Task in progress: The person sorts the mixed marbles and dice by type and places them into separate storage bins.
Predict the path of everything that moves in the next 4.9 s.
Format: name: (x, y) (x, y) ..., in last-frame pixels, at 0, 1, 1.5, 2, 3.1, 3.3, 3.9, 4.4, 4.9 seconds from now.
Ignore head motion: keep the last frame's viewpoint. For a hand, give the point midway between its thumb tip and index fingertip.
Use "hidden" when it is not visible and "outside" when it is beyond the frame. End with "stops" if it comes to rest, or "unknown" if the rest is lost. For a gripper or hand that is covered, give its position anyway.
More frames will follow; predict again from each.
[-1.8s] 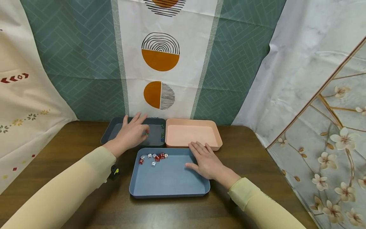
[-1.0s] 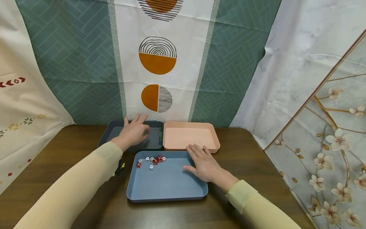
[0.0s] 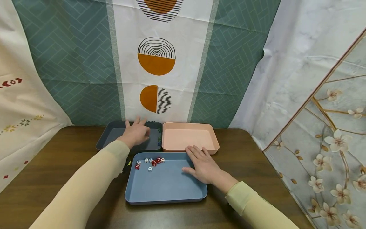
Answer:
left hand: (146, 139) (146, 137) (142, 135) (137, 137) (136, 154) (136, 155) (136, 159) (135, 159) unknown

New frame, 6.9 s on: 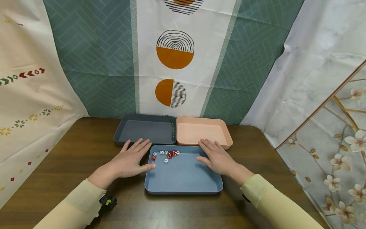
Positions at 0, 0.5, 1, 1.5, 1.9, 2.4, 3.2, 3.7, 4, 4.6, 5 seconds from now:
small white die: (178, 153) (178, 153) (178, 153) (178, 153) (178, 153) (178, 153) (179, 155) (182, 153) (186, 148) (190, 136) (190, 131)
right hand: (197, 151) (194, 151) (184, 154) (179, 157) (176, 157) (177, 158) (177, 158) (181, 155) (185, 151) (189, 139) (190, 134)

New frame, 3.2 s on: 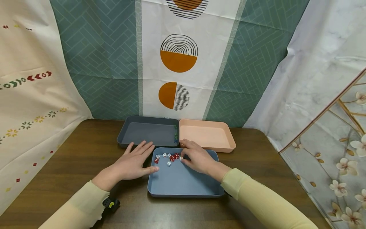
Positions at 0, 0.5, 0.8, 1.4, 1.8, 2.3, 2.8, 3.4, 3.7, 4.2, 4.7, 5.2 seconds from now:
small white die: (182, 158) (185, 155) (189, 151) (194, 139) (193, 134) (192, 133) (192, 133) (191, 136) stops
right hand: (180, 160) (184, 158) (188, 154) (192, 142) (193, 137) (192, 136) (191, 135) (190, 134) (191, 134) (185, 140) (181, 151) (178, 158)

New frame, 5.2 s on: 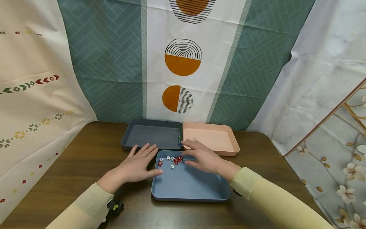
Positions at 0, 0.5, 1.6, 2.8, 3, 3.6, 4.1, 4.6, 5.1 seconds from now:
red die: (180, 159) (180, 159) (182, 164) (198, 145) (200, 142) (203, 136) (203, 134) (202, 134) (202, 140)
right hand: (182, 160) (180, 162) (181, 167) (197, 147) (199, 144) (202, 139) stops

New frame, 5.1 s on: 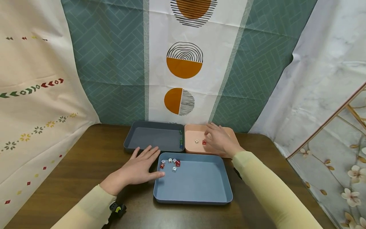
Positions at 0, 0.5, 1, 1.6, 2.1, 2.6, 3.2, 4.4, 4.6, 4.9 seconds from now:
red die: (178, 163) (178, 163) (178, 163) (178, 163) (178, 163) (178, 163) (178, 164) (188, 157) (193, 154) (200, 149)
right hand: (203, 138) (197, 144) (187, 154) (181, 164) (179, 165) (178, 166) (177, 166) (188, 159) (193, 157) (200, 152)

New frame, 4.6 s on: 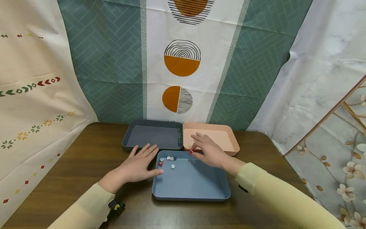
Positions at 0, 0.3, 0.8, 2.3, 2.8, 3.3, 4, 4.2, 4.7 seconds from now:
red die: (191, 152) (198, 147) (206, 141) (210, 142) stops
right hand: (191, 155) (198, 150) (207, 143) (210, 135) (194, 142) (181, 152) (176, 160) stops

